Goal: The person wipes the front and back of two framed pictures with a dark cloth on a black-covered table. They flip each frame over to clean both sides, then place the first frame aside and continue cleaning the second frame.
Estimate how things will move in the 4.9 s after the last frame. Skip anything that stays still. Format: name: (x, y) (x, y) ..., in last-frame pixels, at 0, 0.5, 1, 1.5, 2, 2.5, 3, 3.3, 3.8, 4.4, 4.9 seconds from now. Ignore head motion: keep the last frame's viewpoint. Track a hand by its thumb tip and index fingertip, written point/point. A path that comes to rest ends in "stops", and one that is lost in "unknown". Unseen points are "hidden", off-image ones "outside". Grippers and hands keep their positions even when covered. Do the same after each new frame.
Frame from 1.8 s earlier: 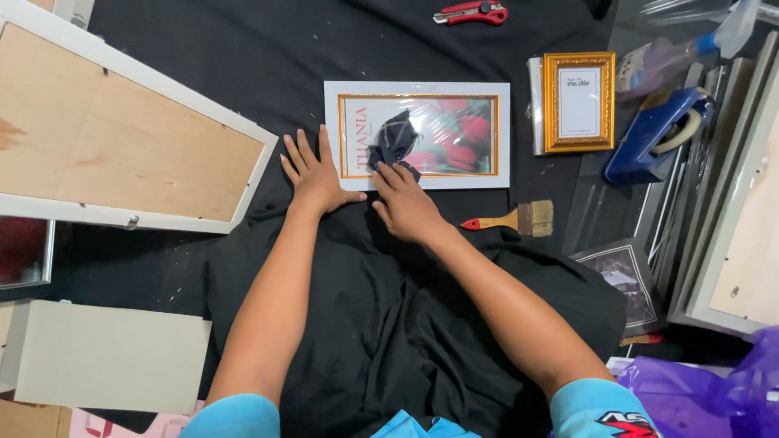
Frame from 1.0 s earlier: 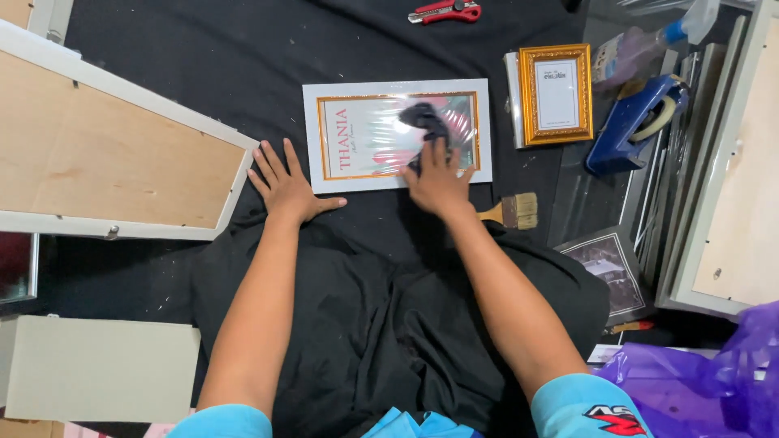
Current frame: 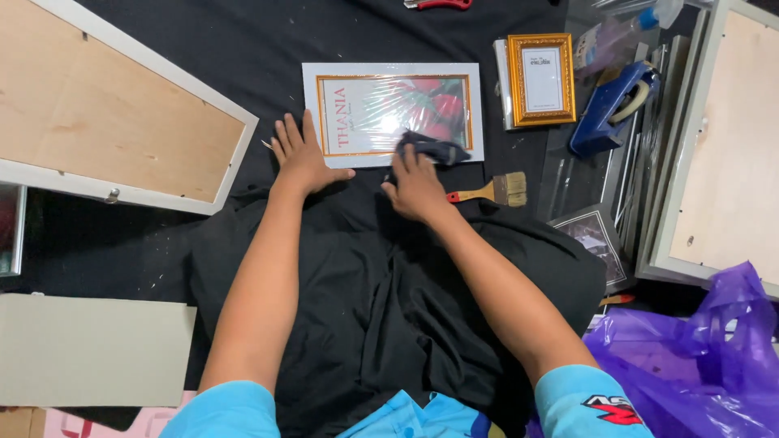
dark navy wiping cloth: (431, 150) (452, 125) (362, 130) (367, 132) (304, 84) (445, 79) (441, 127) (381, 143) (308, 138) (284, 128) (268, 122)
wooden paintbrush with red handle tip: (492, 191) (492, 191) (492, 191) (492, 191) (492, 191) (492, 191) (492, 191) (492, 191) (492, 196) (473, 181) (305, 127)
left hand: (355, 178)/(305, 112) (363, 153)/(352, 104) (353, 142)/(356, 127) (360, 149)/(355, 127) (311, 99)/(290, 79) (453, 112)/(450, 86) (431, 156)/(442, 140) (371, 163)/(374, 143) (315, 161)/(308, 139) (272, 134)/(281, 133) (255, 120)/(261, 123)
right hand: (384, 183)/(399, 156) (414, 145)/(437, 112) (466, 139)/(489, 129) (431, 167)/(439, 138) (400, 200)/(411, 159) (405, 190)/(410, 166) (382, 204)/(393, 209) (439, 152)/(444, 157) (462, 196)/(467, 193) (471, 147)/(480, 153) (309, 118)/(310, 125)

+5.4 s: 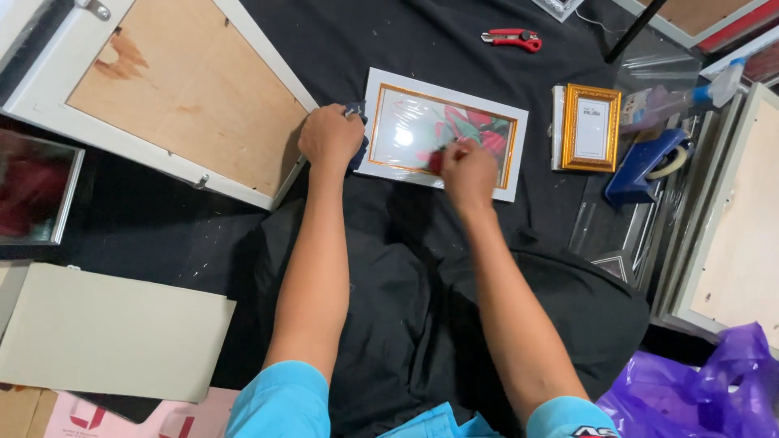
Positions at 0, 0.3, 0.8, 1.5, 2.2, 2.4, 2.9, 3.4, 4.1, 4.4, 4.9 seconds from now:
dark navy wiping cloth: (355, 128) (350, 124) (356, 130) (367, 128) (363, 128) (366, 129) (362, 126) (374, 123) (456, 164) (491, 165) (492, 166)
wooden paintbrush with red handle tip: (448, 151) (426, 110) (387, 100) (375, 74) (468, 98) (513, 143) (558, 134) (564, 182) (571, 205) stops
left hand: (349, 121)/(345, 116) (342, 125)/(340, 121) (357, 138)/(349, 119) (367, 137)/(361, 118) (365, 127)/(365, 111) (364, 127)/(371, 113) (355, 123)/(363, 106) (372, 110)/(370, 103) (444, 151)/(446, 144) (373, 117)/(358, 108) (374, 122)/(362, 119)
right hand: (455, 145)/(456, 148) (438, 108)/(433, 107) (395, 98)/(393, 98) (378, 75)/(376, 71) (472, 103)/(466, 97) (523, 133)/(516, 133) (562, 126)/(556, 127) (563, 159)/(568, 165) (469, 164)/(464, 151) (513, 155)/(517, 155) (517, 148)/(521, 153)

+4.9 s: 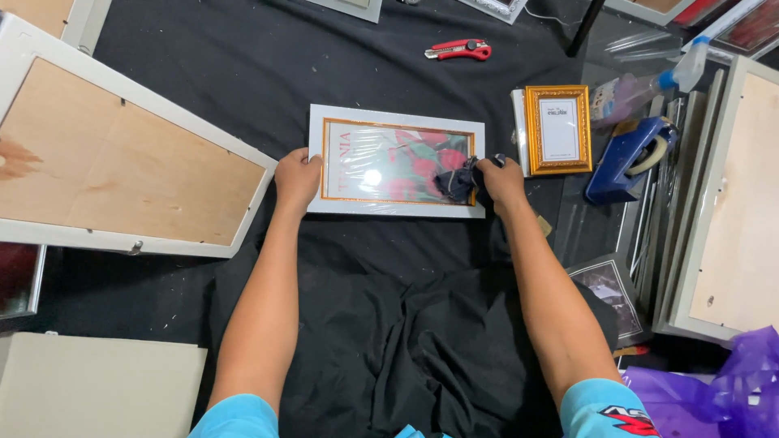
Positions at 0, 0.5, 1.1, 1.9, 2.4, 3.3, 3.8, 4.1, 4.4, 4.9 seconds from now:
white picture frame with tulip print and wooden back: (397, 162) (411, 129) (401, 151) (395, 165) (398, 157) (396, 161) (390, 163) (391, 162) stops
dark navy wiping cloth: (460, 181) (498, 149) (511, 192) (493, 167) (509, 161) (474, 192) (474, 187) (475, 189) (423, 205) (394, 211)
left hand: (323, 157)/(315, 155) (301, 133)/(296, 125) (310, 156)/(291, 134) (320, 174)/(304, 167) (326, 173)/(309, 162) (332, 216)/(317, 174) (329, 220)/(313, 177) (325, 214)/(314, 177) (316, 204)/(312, 176) (309, 190)/(317, 174)
right hand: (481, 161)/(490, 164) (512, 128)/(512, 124) (504, 166)/(501, 147) (493, 174)/(486, 155) (521, 165)/(521, 150) (462, 196)/(465, 191) (471, 193)/(471, 186) (470, 195)/(470, 188) (408, 210)/(408, 203) (374, 220)/(374, 213)

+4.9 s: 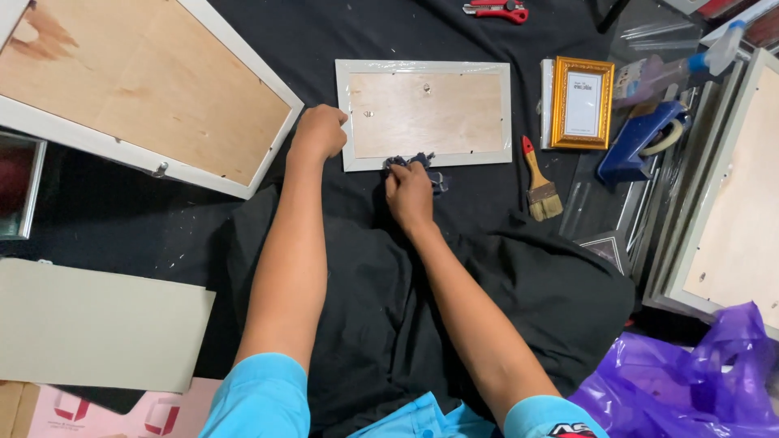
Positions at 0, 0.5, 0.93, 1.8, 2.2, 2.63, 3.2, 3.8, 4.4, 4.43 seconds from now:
dark navy wiping cloth: (415, 168) (374, 168) (378, 173) (482, 174) (435, 157) (449, 172) (490, 169) (487, 150) (500, 113) (503, 104)
left hand: (333, 135)/(341, 120) (336, 132)/(344, 121) (343, 130)/(343, 122) (370, 162)/(350, 84) (429, 210)/(424, 144) (434, 207)/(415, 147) (454, 196)/(444, 144) stops
right hand: (394, 175)/(394, 168) (358, 174)/(356, 169) (361, 185)/(359, 180) (502, 154)/(501, 157) (437, 171)/(430, 155) (456, 179)/(451, 172) (495, 171)/(493, 151) (492, 148)/(490, 141) (506, 117)/(501, 106) (505, 113)/(503, 97)

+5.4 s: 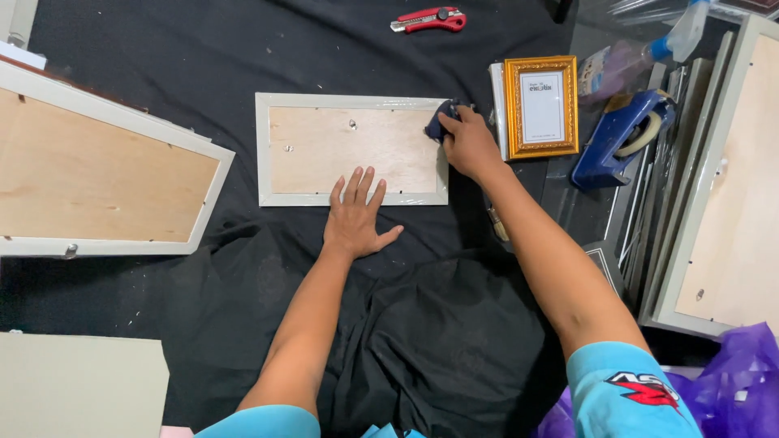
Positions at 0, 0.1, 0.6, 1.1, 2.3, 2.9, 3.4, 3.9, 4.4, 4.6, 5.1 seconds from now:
dark navy wiping cloth: (443, 119) (449, 123) (446, 114) (427, 99) (467, 127) (358, 96) (374, 95) (323, 93) (295, 104) (288, 96) (308, 154)
left hand: (402, 230)/(385, 182) (402, 229)/(385, 182) (401, 231)/(384, 183) (402, 231)/(384, 183) (402, 227)/(379, 192) (300, 176)/(259, 148) (276, 175)/(265, 154) (269, 177)/(261, 146) (267, 175)/(264, 148) (271, 173)/(266, 148) (231, 147)/(224, 130)
right hand: (449, 130)/(443, 115) (449, 128)/(444, 126) (449, 119)/(441, 113) (434, 121)/(426, 98) (478, 125)/(483, 121) (333, 121)/(333, 109) (351, 104)/(354, 99) (317, 108)/(311, 102) (287, 109)/(283, 100) (292, 101)/(288, 93) (282, 184)/(282, 175)

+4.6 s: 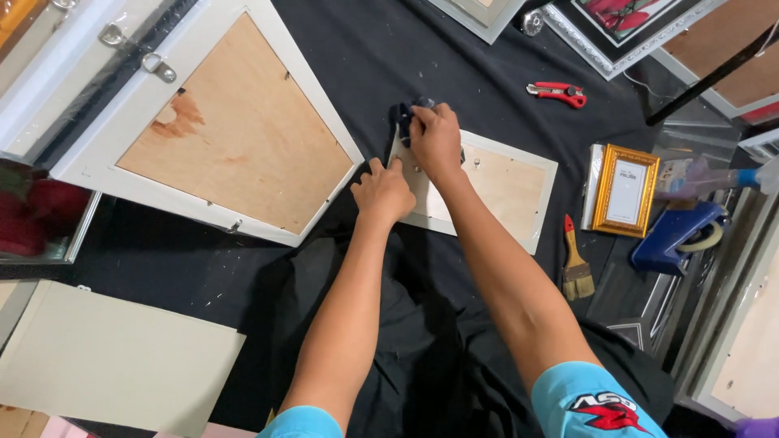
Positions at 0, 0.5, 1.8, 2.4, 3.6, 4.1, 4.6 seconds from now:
dark navy wiping cloth: (413, 119) (426, 179) (412, 213) (464, 240) (503, 245) (532, 234) (557, 196)
left hand: (402, 192)/(393, 164) (379, 158)/(368, 139) (394, 186)/(375, 171) (396, 187)/(375, 168) (411, 193)/(391, 149) stops
right hand: (416, 125)/(412, 116) (391, 200)/(392, 192) (399, 243)/(397, 235) (464, 251)/(463, 241) (507, 256)/(507, 242) (535, 241)/(537, 236) (560, 211)/(564, 192)

